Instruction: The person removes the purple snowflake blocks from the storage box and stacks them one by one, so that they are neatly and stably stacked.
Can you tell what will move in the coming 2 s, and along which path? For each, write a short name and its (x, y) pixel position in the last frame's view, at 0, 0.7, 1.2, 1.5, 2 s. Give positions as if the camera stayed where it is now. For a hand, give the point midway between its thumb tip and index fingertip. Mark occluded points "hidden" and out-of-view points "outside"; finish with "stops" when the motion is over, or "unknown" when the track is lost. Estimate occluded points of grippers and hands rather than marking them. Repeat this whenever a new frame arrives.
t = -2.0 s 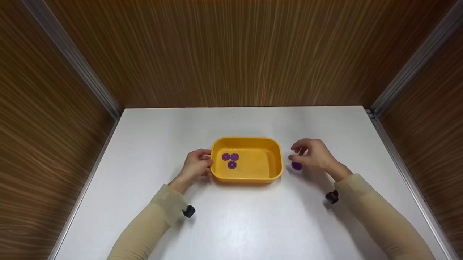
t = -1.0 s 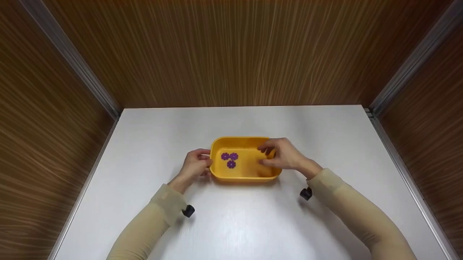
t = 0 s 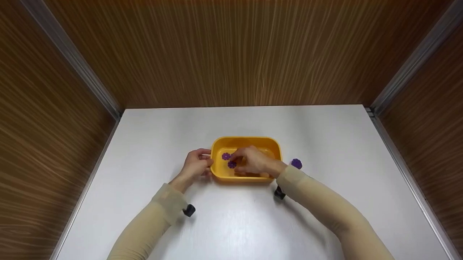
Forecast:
purple snowflake block: (232, 165) (234, 169) (236, 169) (237, 169) (245, 163)
right hand: (236, 164) (236, 168) (238, 168) (238, 169) (246, 164)

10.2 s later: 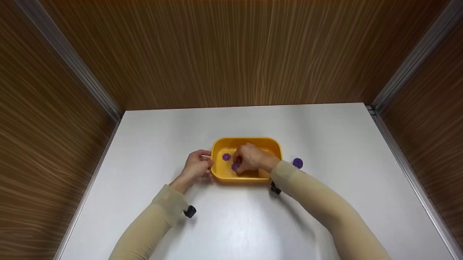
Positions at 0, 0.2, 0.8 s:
purple snowflake block: (235, 167) (236, 167) (248, 157)
right hand: (238, 167) (239, 167) (252, 158)

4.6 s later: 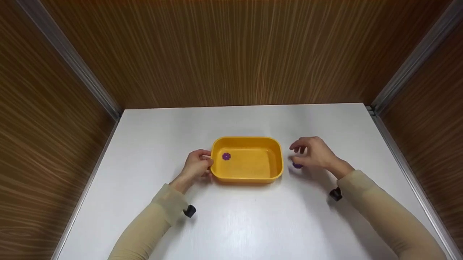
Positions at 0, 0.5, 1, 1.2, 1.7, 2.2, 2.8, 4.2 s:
purple snowflake block: (226, 156) (226, 156) (226, 156) (226, 156) (226, 156) (226, 156) (229, 164) (243, 158)
right hand: (295, 152) (274, 150) (253, 154) (248, 154) (237, 154) (232, 159) (231, 162) (247, 159)

